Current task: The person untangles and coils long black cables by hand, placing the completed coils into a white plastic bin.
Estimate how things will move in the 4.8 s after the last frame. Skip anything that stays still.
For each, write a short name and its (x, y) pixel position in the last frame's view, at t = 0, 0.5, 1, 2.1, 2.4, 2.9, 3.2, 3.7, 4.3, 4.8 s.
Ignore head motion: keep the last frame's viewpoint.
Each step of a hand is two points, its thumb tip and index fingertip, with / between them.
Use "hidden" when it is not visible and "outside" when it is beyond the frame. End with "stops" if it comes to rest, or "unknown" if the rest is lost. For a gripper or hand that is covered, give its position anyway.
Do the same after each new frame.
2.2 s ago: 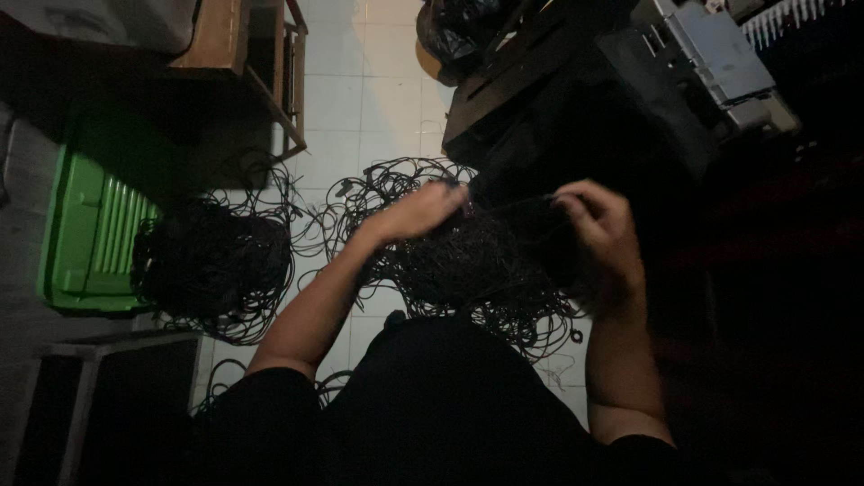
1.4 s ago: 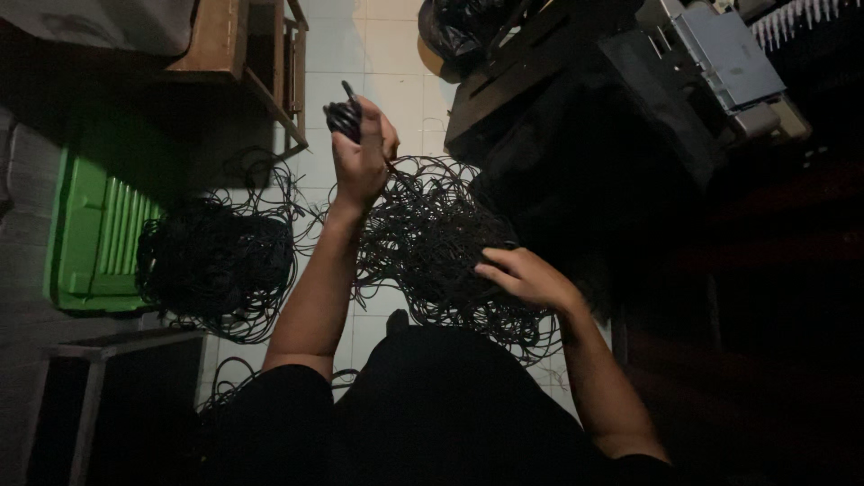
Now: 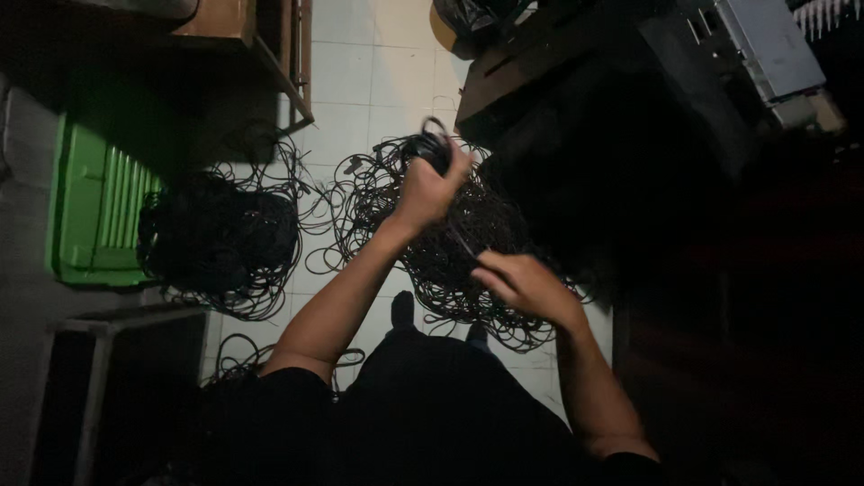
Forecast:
coiled black cable: (428, 149) (534, 264) (448, 233) (347, 229) (473, 288) (396, 218) (335, 192) (513, 308) (318, 199) (417, 262)
left hand: (477, 153)/(468, 175) (548, 271)/(546, 286) (493, 225)/(480, 246) (403, 222)/(401, 230) (484, 290)/(468, 296) (405, 268)/(437, 264) (391, 186)/(389, 209) (527, 344)/(506, 342) (314, 212)/(345, 213) (436, 283)/(423, 282)
right hand: (478, 277)/(478, 274) (547, 250)/(537, 249) (544, 347)/(535, 338) (496, 343)/(488, 334) (537, 282)/(533, 266) (463, 293)/(471, 299) (497, 310)/(493, 302) (534, 244)/(533, 235) (460, 310)/(460, 307) (534, 255)/(520, 236)

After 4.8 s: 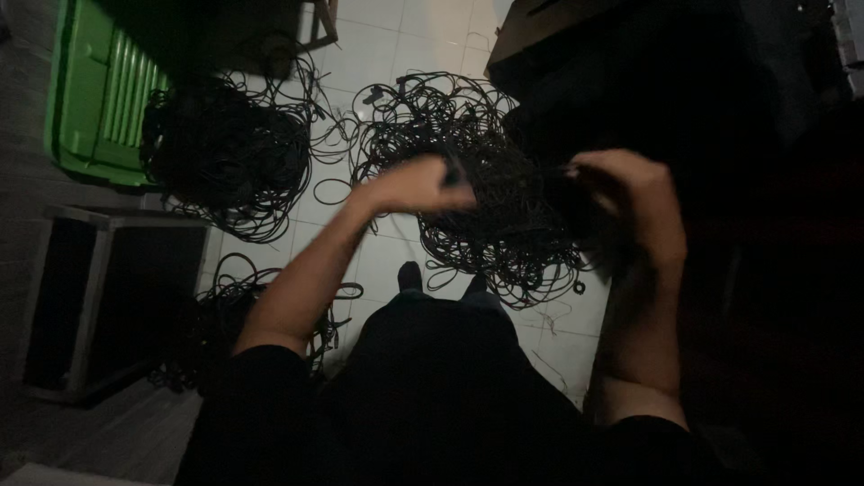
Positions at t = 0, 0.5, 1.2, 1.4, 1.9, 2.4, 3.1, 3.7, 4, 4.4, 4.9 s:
coiled black cable: (456, 175) (442, 135) (553, 248) (565, 280) (372, 145) (527, 256) (395, 95) (546, 262) (445, 113) (368, 75) (550, 239)
left hand: (473, 200)/(455, 201) (465, 143)/(474, 167) (560, 264)/(530, 272) (581, 319)/(560, 313) (461, 213)/(459, 209) (539, 282)/(520, 269) (470, 97)/(460, 125) (553, 309)/(548, 298) (485, 151)/(488, 152) (410, 55)/(408, 64) (560, 266)/(542, 259)
right hand: (584, 181)/(573, 159) (512, 205)/(508, 211) (579, 222)/(588, 222) (572, 200)/(554, 220) (509, 268)/(520, 276) (664, 200)/(661, 194) (548, 260)/(538, 249) (578, 182)/(574, 180) (518, 207)/(520, 213) (569, 231)/(562, 225) (613, 146)/(613, 134)

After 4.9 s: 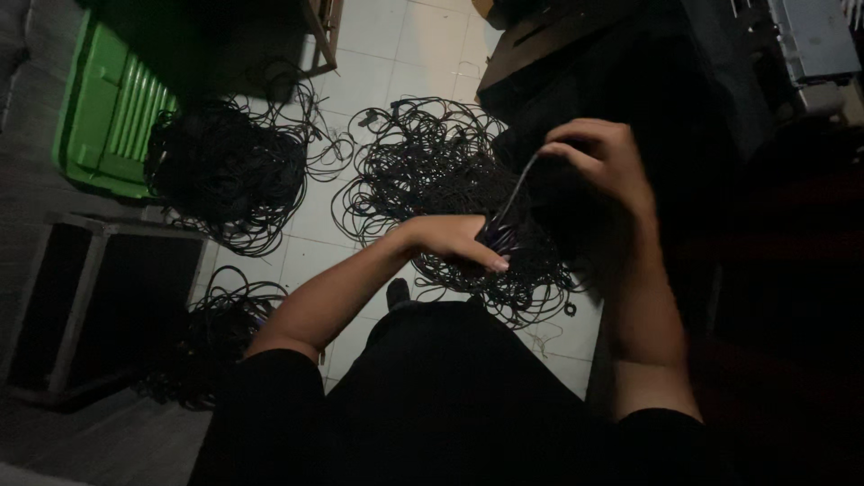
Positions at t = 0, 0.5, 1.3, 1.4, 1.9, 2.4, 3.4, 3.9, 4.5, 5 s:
coiled black cable: (495, 239) (358, 84) (463, 197) (446, 181) (404, 171) (323, 108) (445, 174) (422, 149) (456, 201) (372, 135)
left hand: (501, 264)/(489, 260) (406, 79)/(405, 97) (457, 229)/(467, 227) (436, 216)/(439, 215) (383, 201)/(388, 204) (327, 107)/(343, 119) (427, 179)/(433, 197) (477, 168)/(465, 171) (461, 241)/(474, 248) (435, 160)/(414, 161)
right hand: (554, 151)/(554, 139) (492, 226)/(486, 224) (494, 174)/(491, 174) (486, 173)/(483, 176) (449, 176)/(442, 179) (412, 220)/(419, 223) (484, 194)/(475, 189) (505, 261)/(501, 245) (500, 232)/(481, 248) (509, 282)/(500, 266)

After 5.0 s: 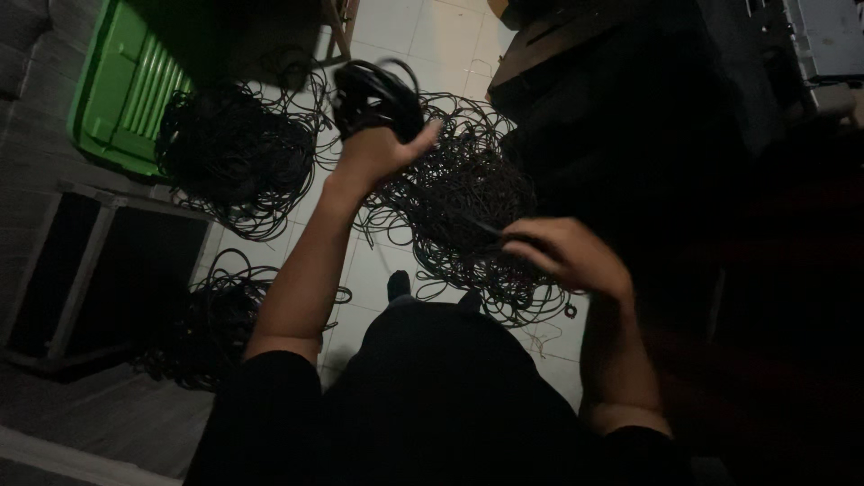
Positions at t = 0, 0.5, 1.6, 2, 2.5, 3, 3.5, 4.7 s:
coiled black cable: (377, 101) (469, 188) (415, 125) (486, 207) (387, 87) (465, 175) (417, 142) (430, 149)
left hand: (438, 131)/(418, 133) (469, 217)/(480, 217) (404, 84)/(428, 124) (490, 183)/(504, 218) (402, 87)/(412, 91) (472, 182)/(476, 203) (416, 131)/(429, 147) (435, 172)/(453, 176)
right hand: (507, 253)/(498, 238) (493, 177)/(481, 182) (533, 230)/(517, 216) (536, 125)/(532, 121) (450, 210)/(449, 209) (490, 184)/(491, 170) (474, 202)/(470, 213) (486, 202)/(485, 202)

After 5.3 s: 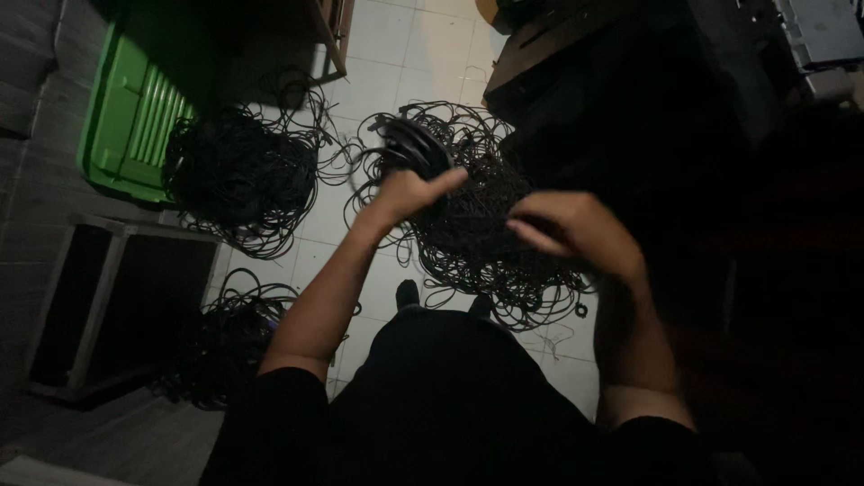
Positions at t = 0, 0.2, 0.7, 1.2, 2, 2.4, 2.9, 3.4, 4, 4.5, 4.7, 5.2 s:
coiled black cable: (413, 155) (489, 228) (380, 128) (406, 136) (384, 110) (365, 114) (449, 213) (325, 106) (465, 221) (392, 131) (346, 98) (473, 219)
left hand: (455, 181)/(443, 194) (488, 262)/(490, 255) (390, 120)/(406, 121) (448, 152)/(441, 151) (377, 104)/(400, 108) (421, 142)/(399, 141) (433, 224)/(470, 222) (349, 85)/(358, 85) (466, 229)/(483, 233) (360, 124)/(399, 126) (350, 80)/(361, 81) (484, 198)/(499, 200)
right hand: (516, 230)/(512, 218) (512, 189)/(512, 180) (472, 229)/(470, 221) (514, 219)/(518, 214) (477, 205)/(468, 203) (500, 220)/(497, 210) (506, 185)/(501, 189) (485, 205)/(486, 208) (529, 143)/(528, 141) (478, 182)/(476, 186) (464, 217)/(472, 222) (525, 181)/(505, 171)

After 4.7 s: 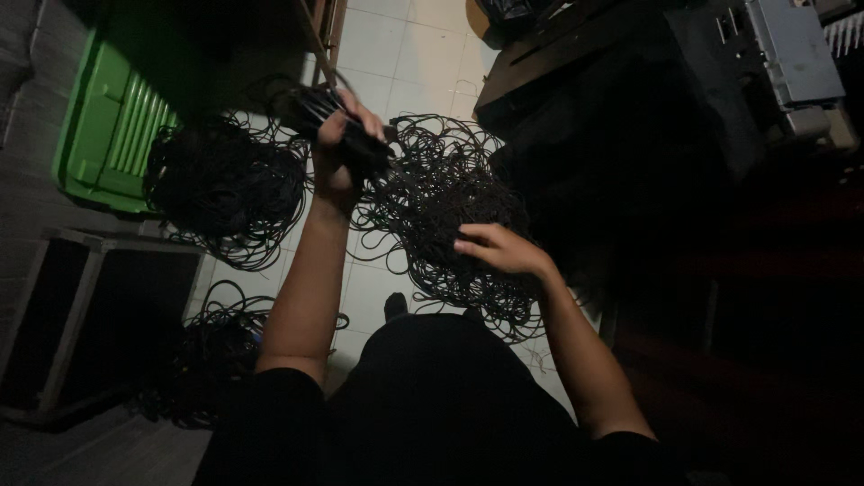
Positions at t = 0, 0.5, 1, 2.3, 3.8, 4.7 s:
coiled black cable: (337, 128) (465, 249) (502, 267) (336, 208) (304, 66) outside
left hand: (342, 116)/(353, 115) (475, 230)/(490, 229) (477, 246)/(490, 271) (322, 214)/(306, 193) (289, 63)/(276, 48) outside
right hand: (455, 244)/(463, 248) (517, 214)/(496, 204) (546, 241)/(505, 220) (365, 193)/(365, 168) (324, 56)/(335, 43) outside

